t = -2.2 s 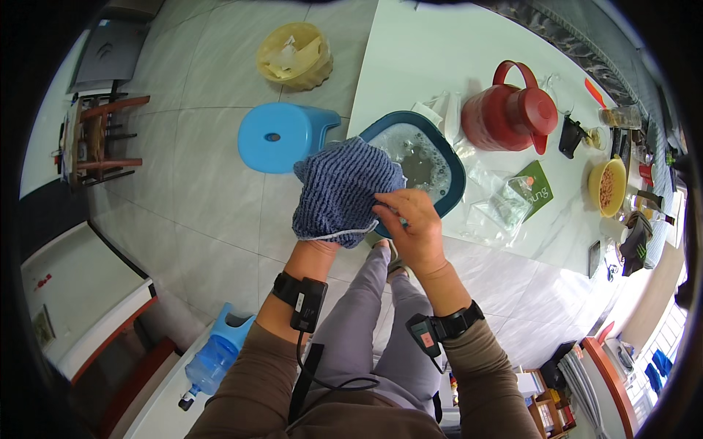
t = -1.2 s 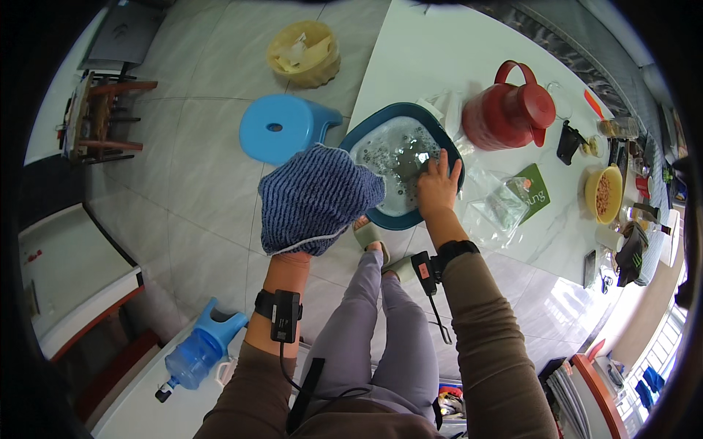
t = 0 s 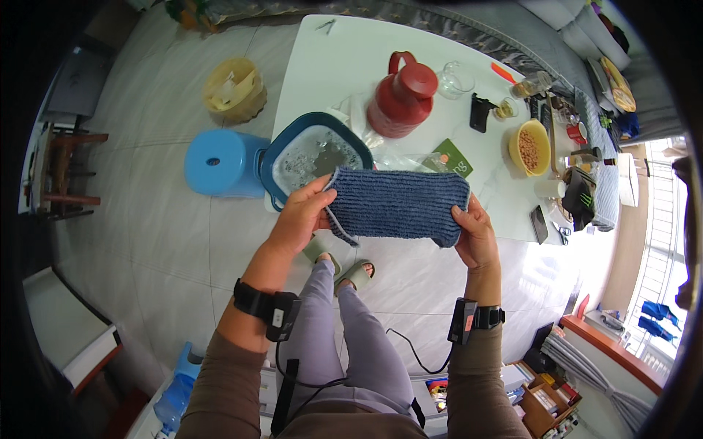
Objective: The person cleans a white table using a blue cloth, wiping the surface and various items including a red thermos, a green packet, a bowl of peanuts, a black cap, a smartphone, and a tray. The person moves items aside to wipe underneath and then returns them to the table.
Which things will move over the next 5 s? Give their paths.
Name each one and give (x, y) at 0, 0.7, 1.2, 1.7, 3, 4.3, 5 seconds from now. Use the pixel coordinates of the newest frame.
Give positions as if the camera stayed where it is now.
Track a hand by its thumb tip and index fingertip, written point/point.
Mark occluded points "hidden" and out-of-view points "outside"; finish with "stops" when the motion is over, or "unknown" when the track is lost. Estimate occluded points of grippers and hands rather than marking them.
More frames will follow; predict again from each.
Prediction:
blue striped cloth: (398, 205) (410, 218) (405, 201) (377, 218) (442, 239) (483, 203) (483, 203)
clear plastic bag: (417, 162) (417, 162) (417, 162) (417, 162) (417, 162) (398, 168) (406, 182)
left hand: (334, 194)/(345, 179) (337, 181)/(364, 188) (357, 194)/(386, 197) (385, 207)/(402, 202) (418, 228)/(416, 228) (405, 182)/(404, 182) (384, 202)/(384, 196)
right hand: (456, 208)/(449, 185) (474, 200)/(457, 199) (391, 248)/(387, 212) (453, 195)/(422, 166) (444, 238)/(443, 236) (413, 220)/(419, 212) (473, 205)/(471, 203)

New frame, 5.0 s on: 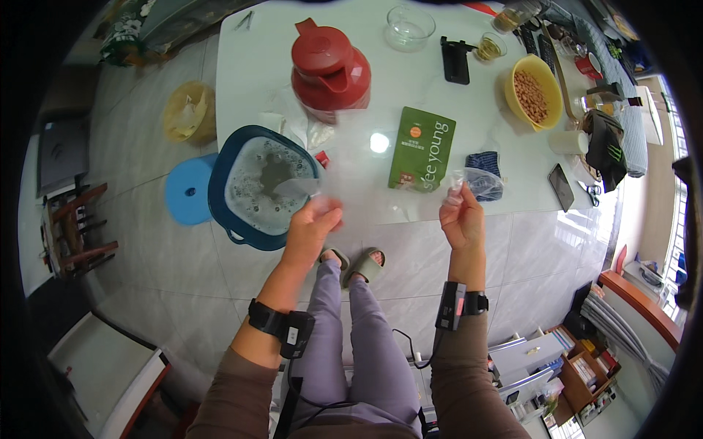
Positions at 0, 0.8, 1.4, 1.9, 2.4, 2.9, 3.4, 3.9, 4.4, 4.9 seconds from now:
blue striped cloth: (483, 176) (483, 176) (483, 176) (483, 176) (483, 176) (483, 176) (483, 176) (486, 175) (381, 104) (396, 100)
clear plastic bag: (368, 176) (313, 171) (216, 160) (173, 151) (170, 115) (189, 104) stops
red thermos: (331, 71) (331, 71) (331, 71) (331, 71) (331, 71) (331, 71) (331, 71) (329, 90) (336, 94) (339, 91)
left hand: (337, 213)/(339, 203) (287, 226)/(295, 207) (134, 177)/(168, 147) (144, 160)/(150, 155) (157, 122)/(158, 121) (180, 117)/(177, 112) (291, 51)/(311, 16) (284, 87)/(285, 75) (299, 106)/(328, 68) (306, 104)/(322, 73)
right hand: (465, 185)/(461, 183) (316, 200)/(355, 155) (214, 150)/(223, 147) (162, 150)/(172, 138) (184, 166)/(189, 165) (225, 164)/(227, 168) (418, 190)/(429, 184) (477, 201)/(488, 172) (387, 133)/(397, 113) (392, 111)/(382, 103)

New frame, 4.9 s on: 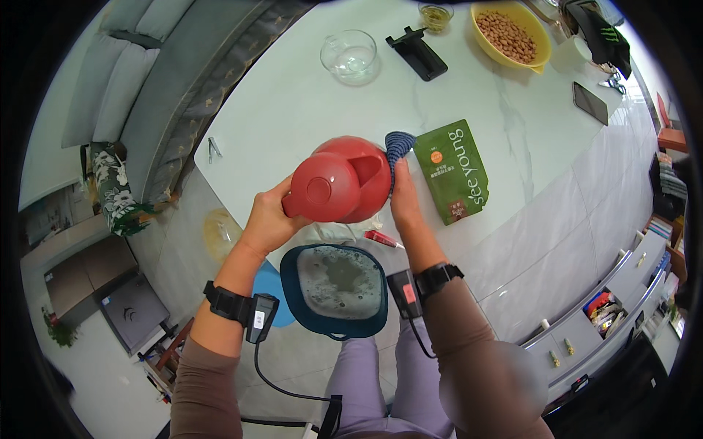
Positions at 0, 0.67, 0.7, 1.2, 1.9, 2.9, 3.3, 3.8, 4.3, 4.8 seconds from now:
blue striped cloth: (397, 149) (382, 191) (386, 189) (402, 134) (377, 119) (378, 198) (370, 209) (535, 126) (529, 139) (530, 146)
red thermos: (341, 181) (352, 147) (353, 148) (363, 172) (354, 168) (360, 153) (356, 155) (354, 153) outside hidden
left hand: (321, 214)/(313, 174) (351, 188)/(336, 171) (351, 191)/(336, 172) (317, 196)/(343, 144) (303, 165)/(301, 156) (349, 211)/(319, 161) (351, 213)/(320, 162) (355, 198)/(337, 196) (451, 17)/(414, 18) unknown
right hand: (400, 157)/(385, 149) (387, 178)/(373, 166) (399, 174)/(379, 160) (406, 153)/(397, 138) (386, 121)/(373, 133) (380, 182)/(364, 183) (376, 196)/(363, 198) (523, 150)/(528, 128) (514, 173)/(519, 138) (538, 175)/(523, 155)

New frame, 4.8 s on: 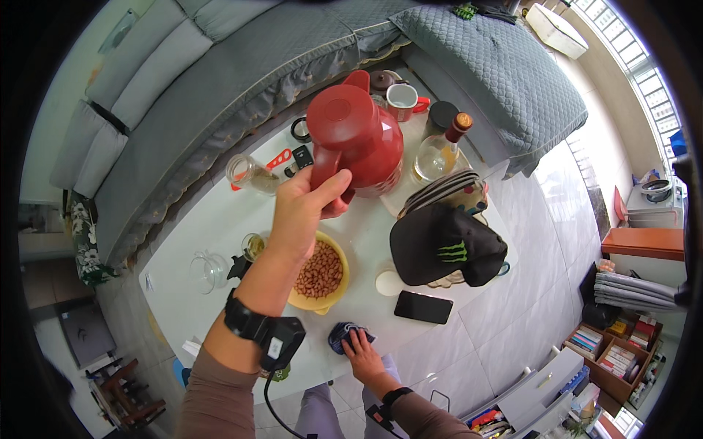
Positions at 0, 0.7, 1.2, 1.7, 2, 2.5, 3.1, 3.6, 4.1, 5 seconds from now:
blue striped cloth: (348, 337) (355, 344) (356, 345) (356, 345) (356, 345) (356, 345) (356, 345) (359, 335) (366, 320) (302, 327)
red thermos: (355, 139) (385, 128) (387, 127) (391, 127) (397, 128) (400, 135) stops
green packet: (279, 373) (279, 373) (279, 373) (279, 373) (279, 373) (279, 373) (279, 373) (279, 373) (277, 351) (216, 375)
left hand: (342, 173)/(341, 180) (402, 154)/(402, 157) (405, 154)/(409, 158) (411, 153)/(414, 155) (420, 159)/(422, 159) (410, 198)/(398, 172) (278, 289)/(285, 288) (277, 353)/(282, 355) (267, 362)/(266, 359) (218, 377)/(216, 370)
right hand: (354, 357)/(343, 341) (359, 365)/(345, 348) (480, 204)/(493, 184) (444, 150)/(459, 140) (450, 149)/(467, 148) (464, 166)/(479, 151) (344, 329)/(334, 320) (357, 346)/(350, 325) (351, 317)/(368, 302) (297, 334)/(294, 315)

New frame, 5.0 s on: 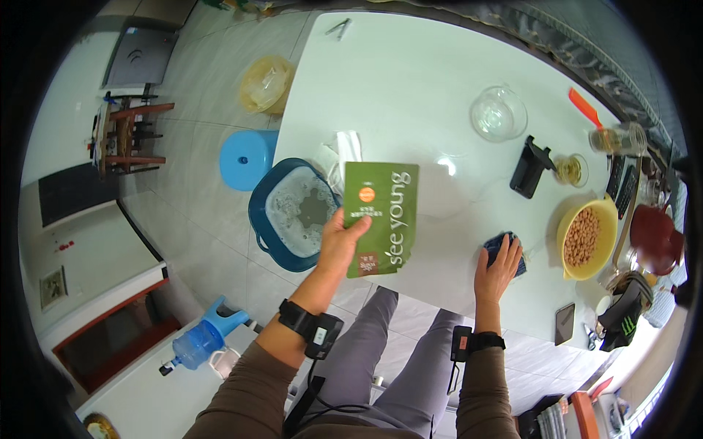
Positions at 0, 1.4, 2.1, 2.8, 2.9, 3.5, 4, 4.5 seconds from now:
blue striped cloth: (504, 254) (434, 189) stops
green packet: (380, 218) (276, 156) (265, 162) (258, 215) (255, 226) (258, 277) (302, 287) (261, 118)
left hand: (370, 218)/(370, 206) (224, 163)/(247, 160) (204, 201)/(221, 160) (200, 196)/(225, 197) (202, 209)/(229, 214) (231, 249)/(220, 250) (287, 258)/(281, 245) (225, 148)/(231, 148)
right hand: (487, 252)/(509, 237) (299, 152)/(298, 162) (241, 192)/(246, 171) (271, 206)/(299, 174) (241, 208)/(253, 163) (240, 222)/(252, 244) (305, 224)/(309, 242) (293, 167)/(318, 149)

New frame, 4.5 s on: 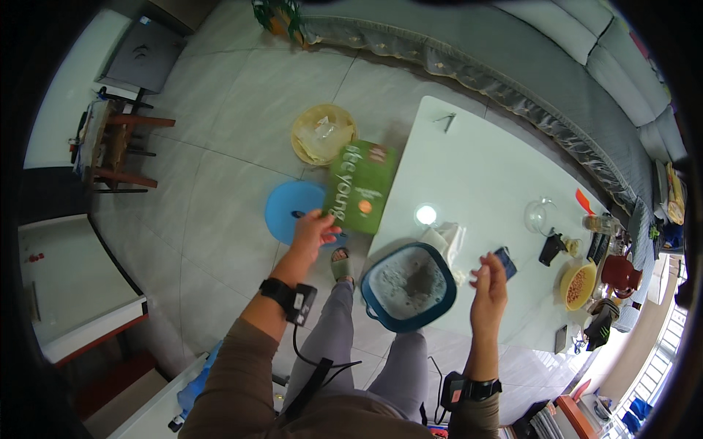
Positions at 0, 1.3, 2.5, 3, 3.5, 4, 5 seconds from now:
green packet: (360, 187) (326, 135) stops
long white tissue: (455, 246) (455, 246) (418, 221) (309, 123) (319, 117) stops
teal plastic basin: (409, 286) (409, 286) (409, 286) (409, 286) (410, 286) (378, 273) (301, 219)
left hand: (332, 215)/(334, 214) (444, 224)/(440, 216) (413, 198)/(412, 194) (301, 136)/(294, 141) (371, 291)/(372, 271) (341, 296)/(346, 282) (289, 251)/(291, 241)
right hand: (481, 270)/(486, 255) (461, 268)/(463, 265) (467, 240)/(463, 241) (470, 296)/(467, 297) (421, 324)/(433, 315) (409, 304)/(419, 286) (344, 301)/(347, 291)

